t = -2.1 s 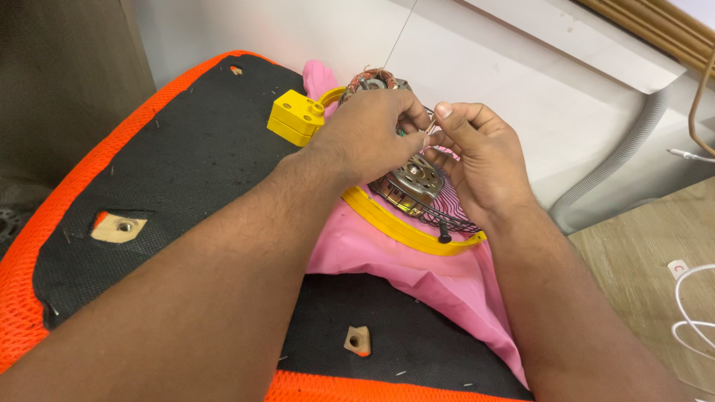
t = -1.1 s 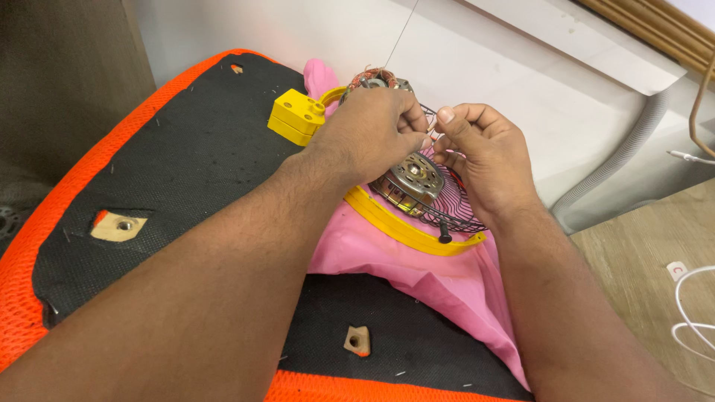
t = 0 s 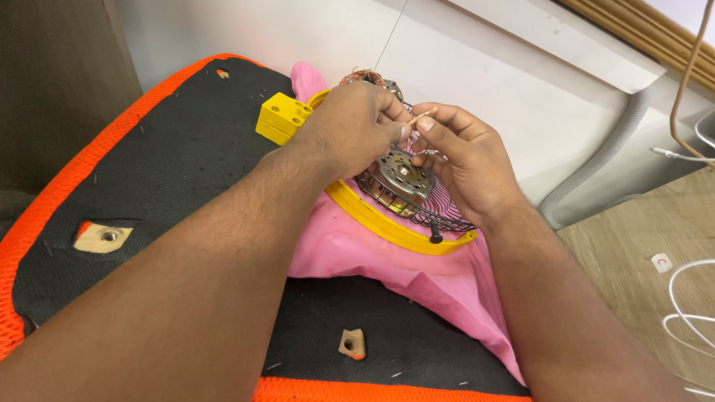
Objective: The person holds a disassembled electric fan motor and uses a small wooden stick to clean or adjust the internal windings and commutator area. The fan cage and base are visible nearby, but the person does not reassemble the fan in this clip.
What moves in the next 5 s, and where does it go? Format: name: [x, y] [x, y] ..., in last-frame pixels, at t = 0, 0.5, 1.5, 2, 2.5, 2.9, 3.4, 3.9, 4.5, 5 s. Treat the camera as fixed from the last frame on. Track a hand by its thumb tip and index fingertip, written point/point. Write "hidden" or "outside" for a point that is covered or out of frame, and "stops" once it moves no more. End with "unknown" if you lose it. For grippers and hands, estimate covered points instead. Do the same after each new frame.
thin motor wires with stick-like tan sleeve and green tape: [413, 122] [413, 122] [413, 126] [411, 122] [404, 105] [416, 106] [415, 122] [411, 123] stops
left hand: [407, 129]/[405, 132] [402, 131]/[399, 133] [406, 140]/[407, 135] [400, 129]/[397, 132] [399, 107]/[396, 105] [410, 113]/[405, 113] [416, 118]/[415, 115] [399, 124]/[396, 118] [401, 134]/[401, 127] [401, 132]/[402, 125]
right hand: [425, 120]/[415, 112] [437, 113]/[427, 112] [435, 114]/[418, 121] [434, 120]/[415, 114] [403, 140]/[395, 115] [405, 129]/[393, 142] [429, 124]/[422, 143] [430, 120]/[420, 126] [423, 132]/[419, 131] [428, 126]/[421, 132]

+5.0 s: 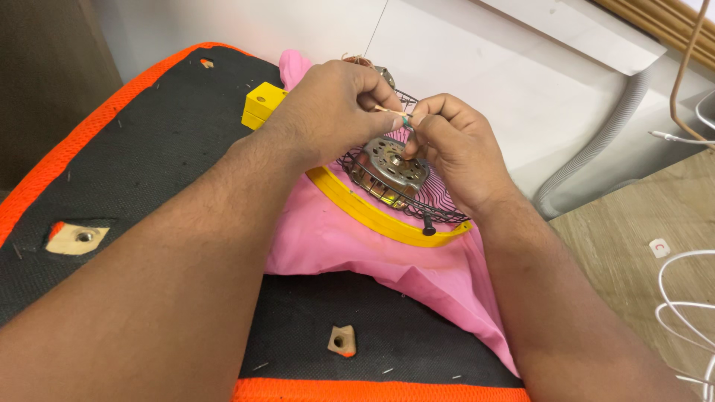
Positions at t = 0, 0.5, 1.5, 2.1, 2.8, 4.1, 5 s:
thin motor wires with stick-like tan sleeve and green tape: [400, 115] [401, 116] [399, 113] [399, 118] [402, 117] [421, 109] [422, 108]
left hand: [391, 121]/[392, 115] [396, 124]/[394, 116] [395, 121]/[398, 119] [403, 130]/[400, 124] [393, 115]/[390, 112] [418, 117]/[414, 107] [418, 114]/[413, 103]

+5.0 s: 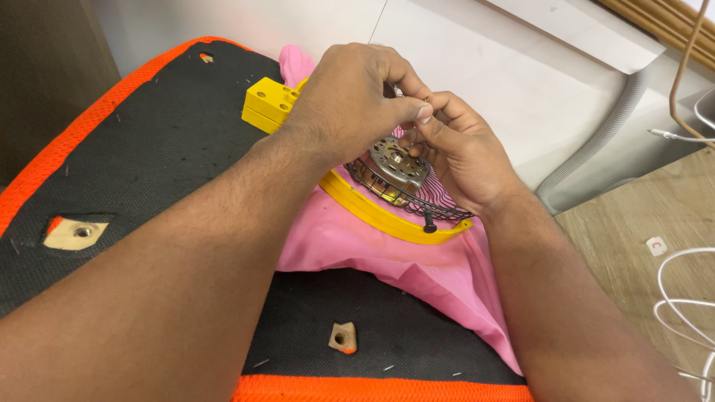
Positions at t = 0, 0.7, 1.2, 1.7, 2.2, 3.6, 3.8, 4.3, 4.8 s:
thin motor wires with stick-like tan sleeve and green tape: [426, 104] [428, 104] [430, 101] [431, 102] [423, 100] [409, 101] [409, 103] stops
left hand: [423, 110]/[417, 99] [426, 111]/[423, 96] [424, 109]/[420, 99] [425, 106]/[421, 97] [420, 107]/[417, 89] [415, 96]/[412, 90] [414, 95]/[409, 89] [416, 98]/[406, 98] [414, 104]/[406, 102]

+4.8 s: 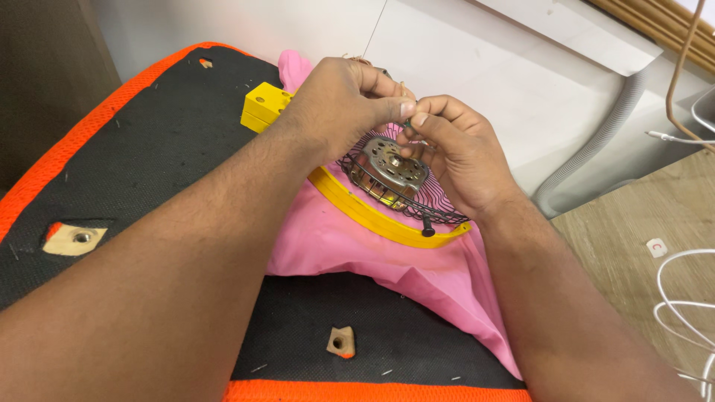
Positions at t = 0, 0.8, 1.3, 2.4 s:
thin motor wires with stick-like tan sleeve and green tape: [407, 112] [403, 108] [405, 109] [414, 125]
left hand: [410, 108]/[402, 106] [409, 99]/[402, 96] [411, 103]/[399, 101] [406, 140]/[397, 138]
right hand: [419, 113]/[415, 118] [418, 113]/[411, 118] [414, 116]/[412, 106] [438, 98]/[424, 108]

